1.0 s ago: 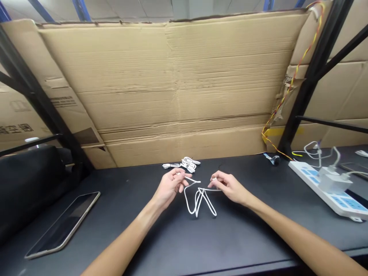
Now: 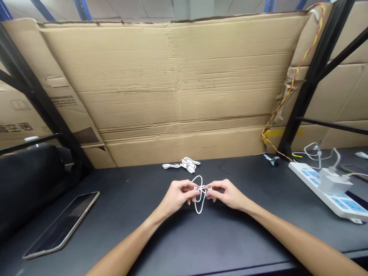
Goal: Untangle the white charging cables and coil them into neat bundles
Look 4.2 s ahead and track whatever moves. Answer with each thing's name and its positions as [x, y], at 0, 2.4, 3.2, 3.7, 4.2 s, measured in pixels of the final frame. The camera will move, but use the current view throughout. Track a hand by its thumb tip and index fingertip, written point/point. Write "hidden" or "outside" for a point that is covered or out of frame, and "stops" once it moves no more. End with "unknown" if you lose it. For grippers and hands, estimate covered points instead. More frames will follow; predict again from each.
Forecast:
white charging cable: [200, 194] [208, 189] [187, 178] [197, 193] [201, 193]
left hand: [201, 192]/[201, 191] [177, 179]/[174, 180] [177, 168]/[180, 174] [192, 176]/[194, 180] [204, 188]/[204, 186]

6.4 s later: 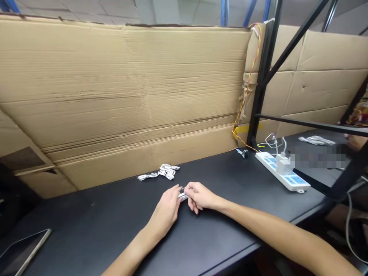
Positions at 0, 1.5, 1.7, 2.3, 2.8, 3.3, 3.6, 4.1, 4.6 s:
white charging cable: [183, 196] [184, 198] [181, 198] [180, 207] [181, 202] [179, 202] [184, 203] [182, 204] [183, 208]
thin black twist tie: [182, 189] hidden hidden [181, 203] [181, 204] [182, 204] [182, 205] hidden hidden
left hand: [181, 199]/[184, 192] [170, 206]/[179, 204] [172, 206]/[179, 204] [183, 212]/[183, 210] [183, 198]/[184, 202] [177, 194]/[182, 198] [180, 195]/[183, 203] [180, 195]/[180, 200] [184, 200]/[184, 203]
right hand: [183, 190]/[185, 195] [185, 184]/[187, 189] [184, 187]/[187, 192] [180, 194]/[185, 198] [181, 190]/[186, 195] [179, 197]/[185, 202] [180, 204]/[183, 196] [178, 208]/[182, 201] [178, 213]/[183, 209]

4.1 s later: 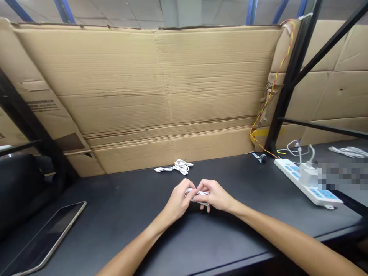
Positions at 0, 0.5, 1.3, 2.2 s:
white charging cable: [198, 196] [199, 200] [201, 187] [199, 183]
right hand: [194, 199]/[197, 194] [194, 204]/[198, 201] [197, 187]/[201, 188] [199, 182]/[205, 186]

